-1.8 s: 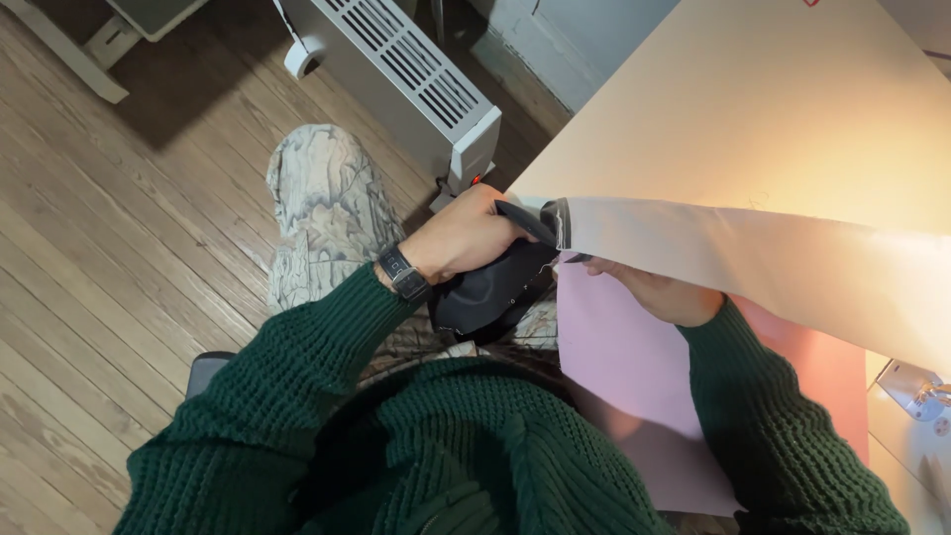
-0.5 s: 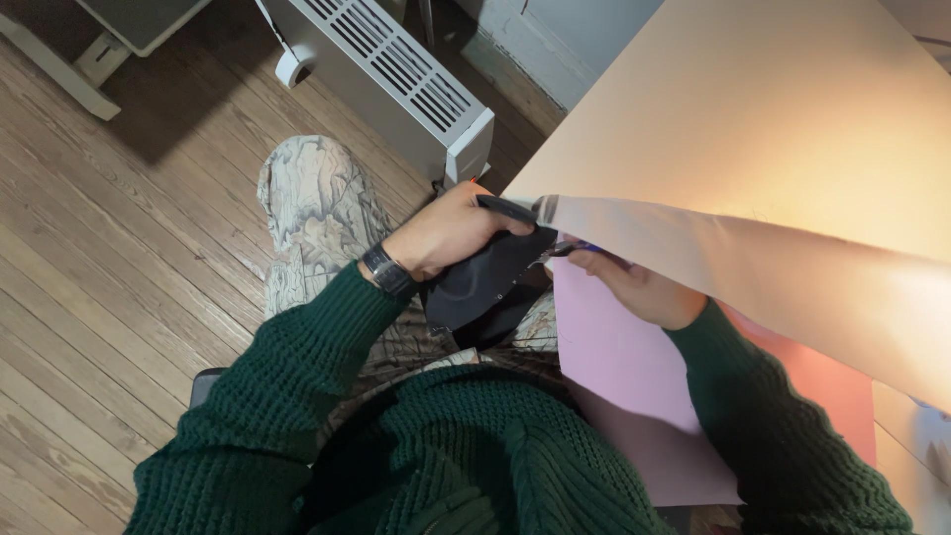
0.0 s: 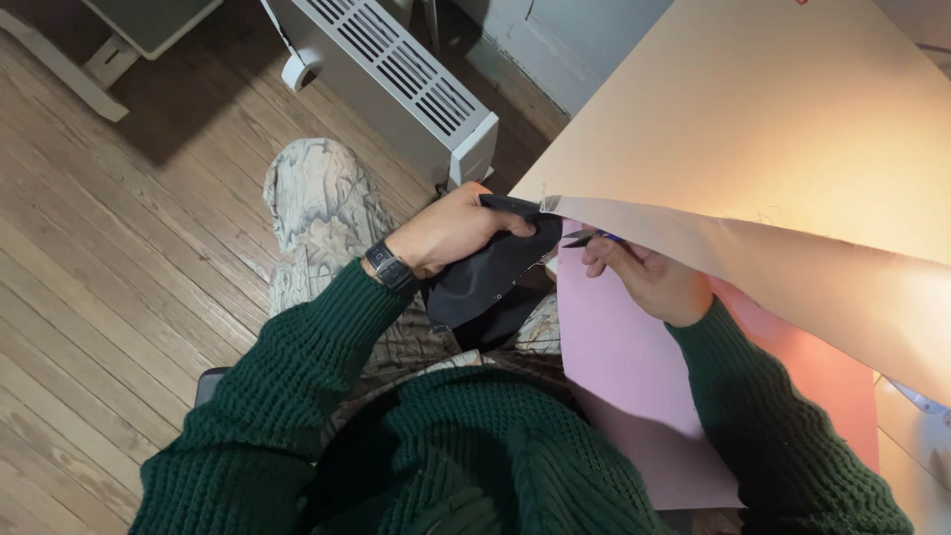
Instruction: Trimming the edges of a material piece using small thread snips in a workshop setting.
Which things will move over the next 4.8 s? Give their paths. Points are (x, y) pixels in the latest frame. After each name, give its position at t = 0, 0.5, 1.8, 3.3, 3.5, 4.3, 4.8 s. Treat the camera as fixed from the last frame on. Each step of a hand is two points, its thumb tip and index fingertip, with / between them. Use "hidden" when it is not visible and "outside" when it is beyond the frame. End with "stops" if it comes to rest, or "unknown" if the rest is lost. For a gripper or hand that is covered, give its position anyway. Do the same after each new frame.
blue thread snips: (597, 238) (596, 244) (607, 228) (610, 229) (611, 227) (605, 224) (587, 202)
pink, white and black fabric piece with eyelets: (721, 297) (721, 289) (719, 266) (715, 262) (714, 262) (715, 249) (689, 233)
left hand: (528, 229)/(512, 243) (527, 221)/(508, 234) (525, 219)/(513, 231) (518, 231)/(485, 234) (517, 230)/(487, 234) (496, 221)/(462, 217) (481, 224)/(464, 186)
right hand: (596, 243)/(584, 239) (579, 258)/(573, 239) (586, 237)/(582, 225) (588, 242)/(583, 233) (591, 236)/(586, 224) (587, 236)/(577, 230) (591, 209)/(574, 203)

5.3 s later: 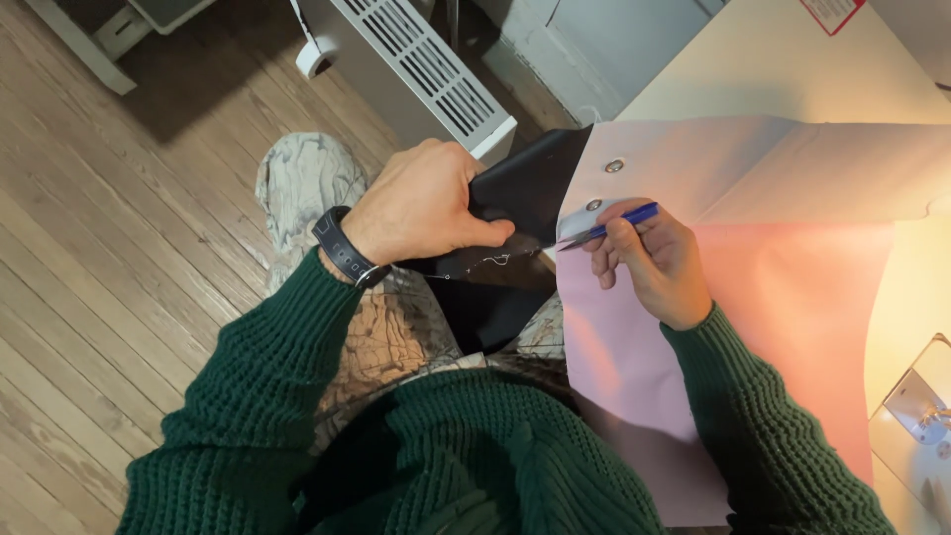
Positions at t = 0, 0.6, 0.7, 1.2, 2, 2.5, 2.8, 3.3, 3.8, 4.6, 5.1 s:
blue thread snips: (611, 226) (615, 231) (615, 229) (607, 259) (585, 218) (584, 218) (605, 213) (599, 231) (599, 230) (600, 242) (589, 238)
pink, white and black fabric piece with eyelets: (716, 262) (715, 265) (715, 265) (714, 266) (665, 154) (673, 150) (689, 167) (685, 188) (685, 184) (668, 180) (671, 184)
left hand: (506, 232)/(475, 216) (499, 219)/(474, 207) (501, 219)/(472, 208) (493, 205)/(469, 181) (499, 236)/(478, 249) (523, 241)/(485, 261) (546, 230)/(497, 230) (533, 282)/(491, 238) (520, 256)/(503, 183) (516, 249)/(510, 197) (520, 249)/(506, 206)
right hand: (618, 219)/(604, 217) (625, 223)/(607, 222) (625, 223)/(608, 222) (614, 247)/(593, 252) (547, 176)/(569, 214) (613, 189)/(578, 210) (624, 179)/(595, 208) (600, 206)/(590, 233) (612, 196)/(600, 223) (596, 220)/(598, 236) (582, 223)/(585, 231)

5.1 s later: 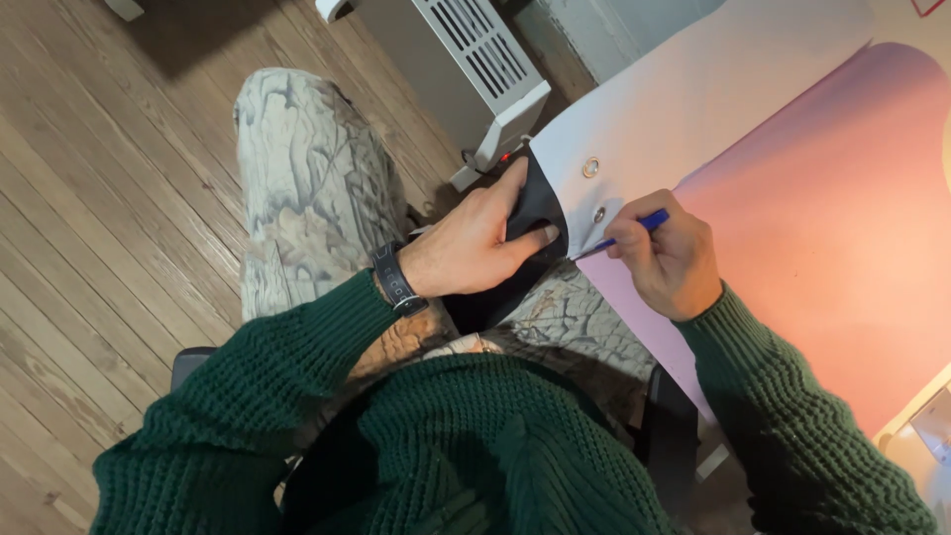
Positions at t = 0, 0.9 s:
left hand: (549, 241)/(537, 192) (553, 225)/(554, 208)
right hand: (617, 218)/(618, 227) (606, 229)/(638, 204)

